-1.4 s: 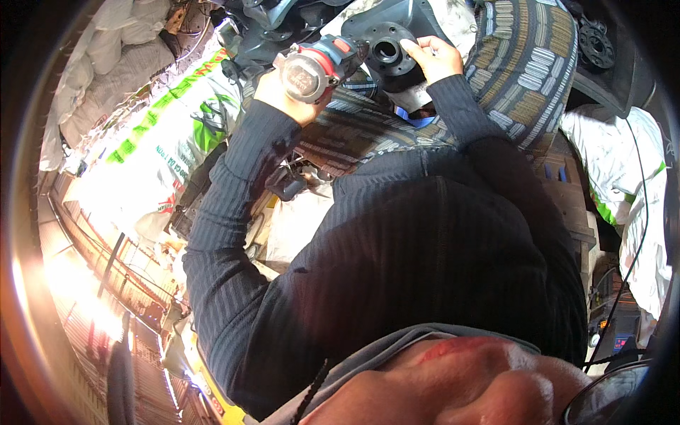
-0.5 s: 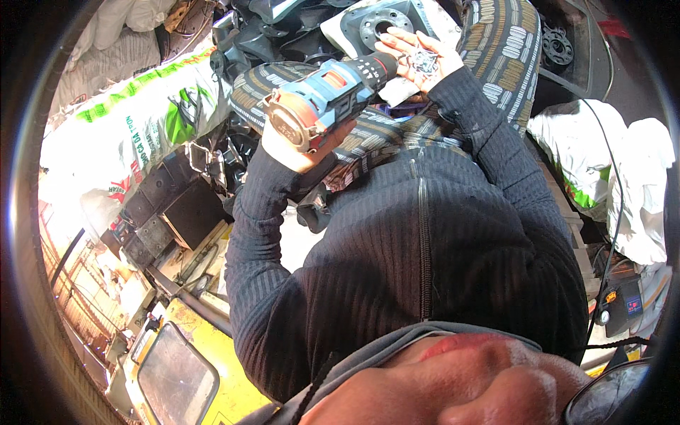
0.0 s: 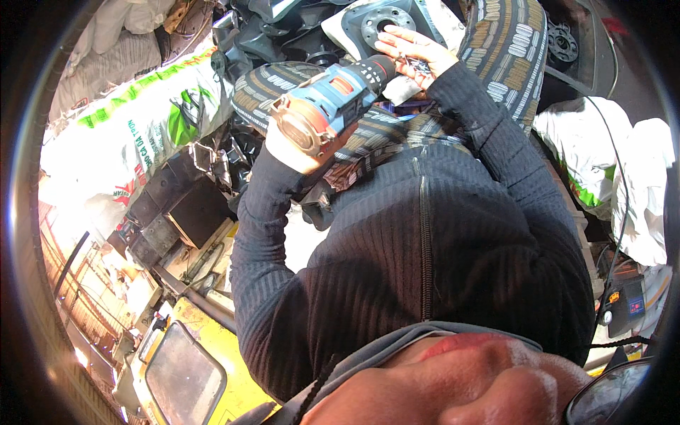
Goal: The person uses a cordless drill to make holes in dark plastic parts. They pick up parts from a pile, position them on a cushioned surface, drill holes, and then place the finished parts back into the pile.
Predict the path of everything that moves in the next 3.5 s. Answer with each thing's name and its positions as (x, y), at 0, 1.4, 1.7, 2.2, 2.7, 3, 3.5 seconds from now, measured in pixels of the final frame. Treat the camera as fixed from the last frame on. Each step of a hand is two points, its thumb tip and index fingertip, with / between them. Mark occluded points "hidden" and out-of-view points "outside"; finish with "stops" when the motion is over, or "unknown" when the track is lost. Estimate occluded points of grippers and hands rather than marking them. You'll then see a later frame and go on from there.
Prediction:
blue and red cordless drill: (329, 100) (321, 92) (326, 95) (314, 97) (331, 111) (332, 87) (333, 65)
handful of small silver screws: (416, 67) (416, 69) (415, 69) (417, 80) (402, 85) (392, 80) hidden
left hand: (345, 128)/(340, 100) (341, 125)/(335, 94) (341, 128)/(334, 97) (333, 129)/(326, 102) (332, 135)/(327, 91) (334, 112)/(326, 84) (335, 92)/(328, 72)
right hand: (401, 46)/(387, 31) (402, 43)/(380, 44) (401, 42)/(380, 44) (398, 52)/(388, 58) (382, 57)/(377, 66) (378, 55)/(371, 62) (418, 33)/(408, 33)

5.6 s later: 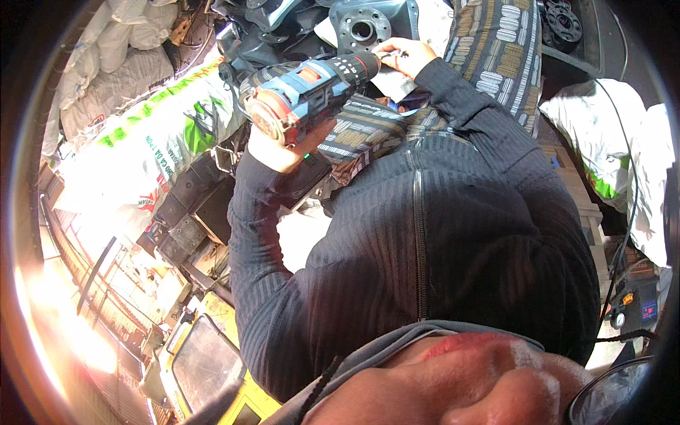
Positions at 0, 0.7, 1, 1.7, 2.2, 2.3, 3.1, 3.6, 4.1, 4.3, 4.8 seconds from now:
blue and red cordless drill: (307, 93) (307, 91) (313, 93) (336, 83) (342, 88) (340, 88) (315, 73) (310, 83) (314, 81) stops
dark plastic horn with flange: (367, 27) (367, 27) (367, 27) (368, 34) (366, 38) (366, 38) (381, 24) (379, 24) (368, 29) stops
left hand: (329, 125)/(322, 99) (328, 118)/(318, 89) (326, 115)/(322, 91) (330, 104)/(327, 88) (346, 100)/(337, 57) (345, 100)/(338, 61) (330, 98)/(314, 75) (332, 110)/(312, 78) (338, 107)/(320, 66) stops
right hand: (380, 55)/(374, 52) (386, 42)/(378, 52) (386, 43)/(377, 52) (391, 56)/(387, 61) (384, 61)/(387, 61) (385, 59)/(388, 59) (423, 21)/(424, 12) (418, 27)/(415, 19) (405, 39)/(398, 32) (405, 39)/(398, 32) (394, 43)/(398, 36)

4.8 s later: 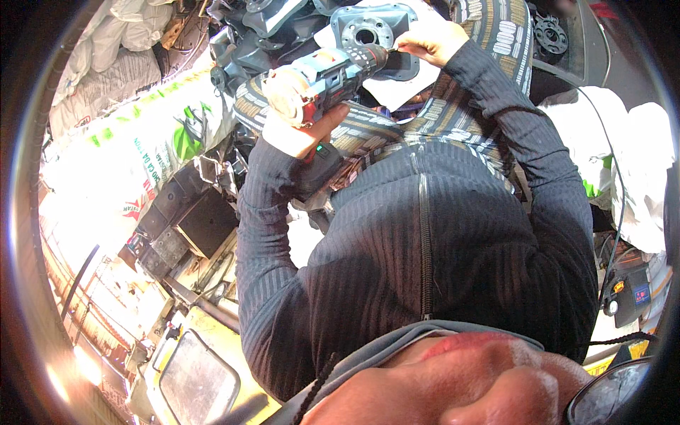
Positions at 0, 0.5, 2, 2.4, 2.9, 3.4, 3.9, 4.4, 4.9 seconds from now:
blue and red cordless drill: (319, 82) (320, 75) (327, 48) (371, 151) (356, 159) stops
dark plastic horn with flange: (371, 38) (374, 36) (372, 38) (371, 24) (228, 113) hidden hidden hidden hidden
dark plastic horn: hidden hidden hidden hidden (290, 114) (290, 114) (291, 112) (233, 166) (366, 10)
left hand: (343, 114)/(330, 72) (336, 104)/(330, 65) (343, 72)/(335, 55) (351, 178)/(350, 134) (209, 147)/(218, 140) (256, 124)/(260, 128) (324, 119)/(314, 119) (258, 168)/(251, 167) (383, 38)/(399, 13)
right hand: (398, 53)/(401, 47) (395, 37)/(393, 31) (378, 49)/(387, 52) (396, 26)/(398, 29) (316, 14)/(303, 29) (404, 14)/(388, 16) (406, 16)/(390, 17) outside (567, 28)/(560, 26)

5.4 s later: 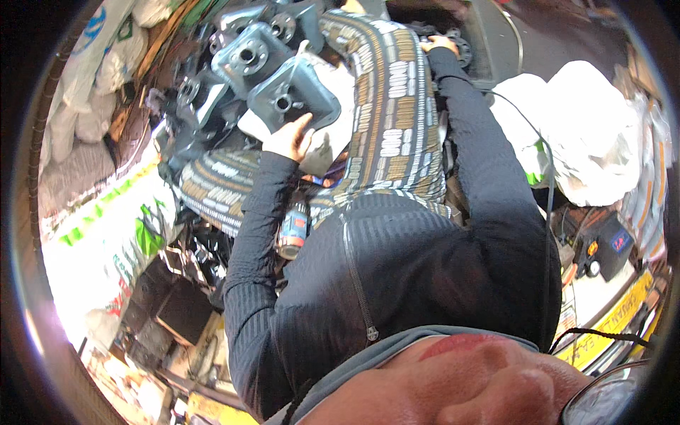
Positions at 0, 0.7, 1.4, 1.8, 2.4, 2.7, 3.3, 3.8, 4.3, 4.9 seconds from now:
blue and red cordless drill: (294, 226) (294, 226) (294, 226) (298, 227) (256, 192) (258, 195) (254, 203) (274, 210) (230, 168) (234, 164)
dark plastic horn: (292, 99) (290, 119) (305, 121) (286, 120) (286, 120) (286, 120) (286, 120) (286, 120) (296, 116) (301, 115)
round black perforated flange: (455, 47) (274, 99) (300, 106) (290, 115) (290, 115) (290, 115) (290, 115) (290, 115) (297, 115) (302, 117)
handful of small silver screws: hidden hidden hidden (348, 90) (331, 133) (331, 134) (333, 144) (329, 146) hidden hidden
left hand: (311, 133)/(309, 115) (262, 91)/(270, 83) (295, 109)/(288, 99) (283, 252)/(271, 221) (276, 219)/(262, 196) (278, 219)/(267, 195) (274, 223)/(262, 206) (283, 224)/(262, 187) (251, 185)/(234, 159) (253, 180)/(239, 160)
right hand: (419, 45)/(432, 39) (308, 103)/(291, 93) (312, 100)/(315, 76) (343, 73)/(326, 78) (320, 111)/(293, 122) (316, 114)/(293, 125) (309, 130)/(303, 129) (305, 130)/(301, 138) (324, 108)/(323, 108) (316, 115)/(323, 111)

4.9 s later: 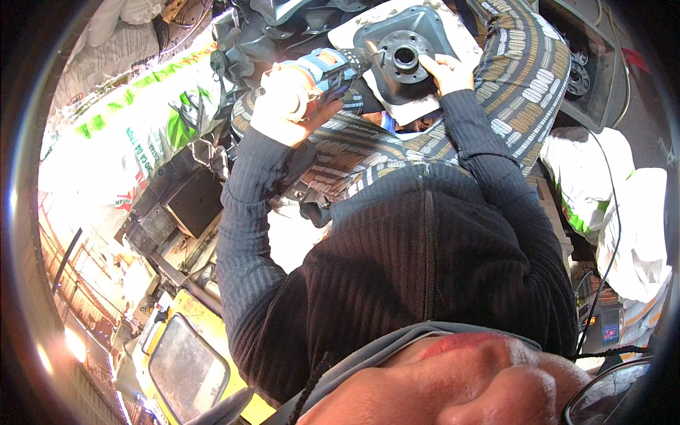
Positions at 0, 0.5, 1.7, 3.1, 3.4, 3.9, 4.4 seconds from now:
blue and red cordless drill: (313, 79) (338, 69) (332, 108) (334, 116) (330, 130) (331, 115) (330, 114)
handful of small silver screws: hidden hidden (452, 93) (442, 110) (433, 116) (404, 103) (396, 106)
left hand: (336, 109)/(326, 79) (339, 88)/(335, 66) (362, 157)/(361, 124) (367, 166)/(364, 134) (353, 166)/(351, 143) (352, 142)/(343, 114) (344, 136)/(340, 110)
right hand: (420, 61)/(426, 58) (418, 61)/(424, 62) (455, 61)/(431, 57) (431, 81)/(418, 81) (414, 90)/(408, 92) (395, 74)/(387, 82) (393, 76)/(387, 86)

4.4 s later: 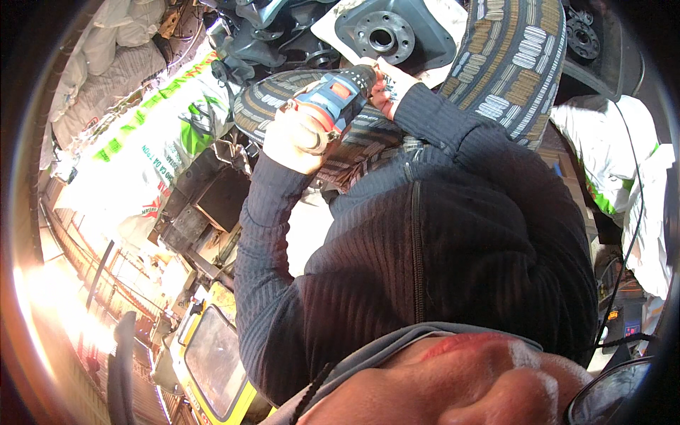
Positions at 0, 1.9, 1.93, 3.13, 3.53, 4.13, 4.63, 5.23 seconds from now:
blue and red cordless drill: (327, 106) (332, 85) (329, 84) (328, 120) (318, 122) (305, 115) (306, 118) (330, 86)
handful of small silver screws: (389, 90) hidden hidden (430, 90) (428, 89) (429, 89) (433, 94) hidden
left hand: (333, 130)/(324, 106) (344, 116)/(329, 96) (347, 116)/(329, 95) (351, 150)/(340, 118) (345, 154)/(336, 121) (331, 146)/(323, 117) (331, 151)/(325, 121) (350, 121)/(337, 76)
right hand: (380, 60)/(375, 71) (404, 51)/(401, 55) (404, 49)/(401, 53) (414, 61)/(398, 62) (409, 65)/(396, 57) (411, 67)/(400, 62) (407, 72)/(395, 69) (420, 54)/(405, 61)

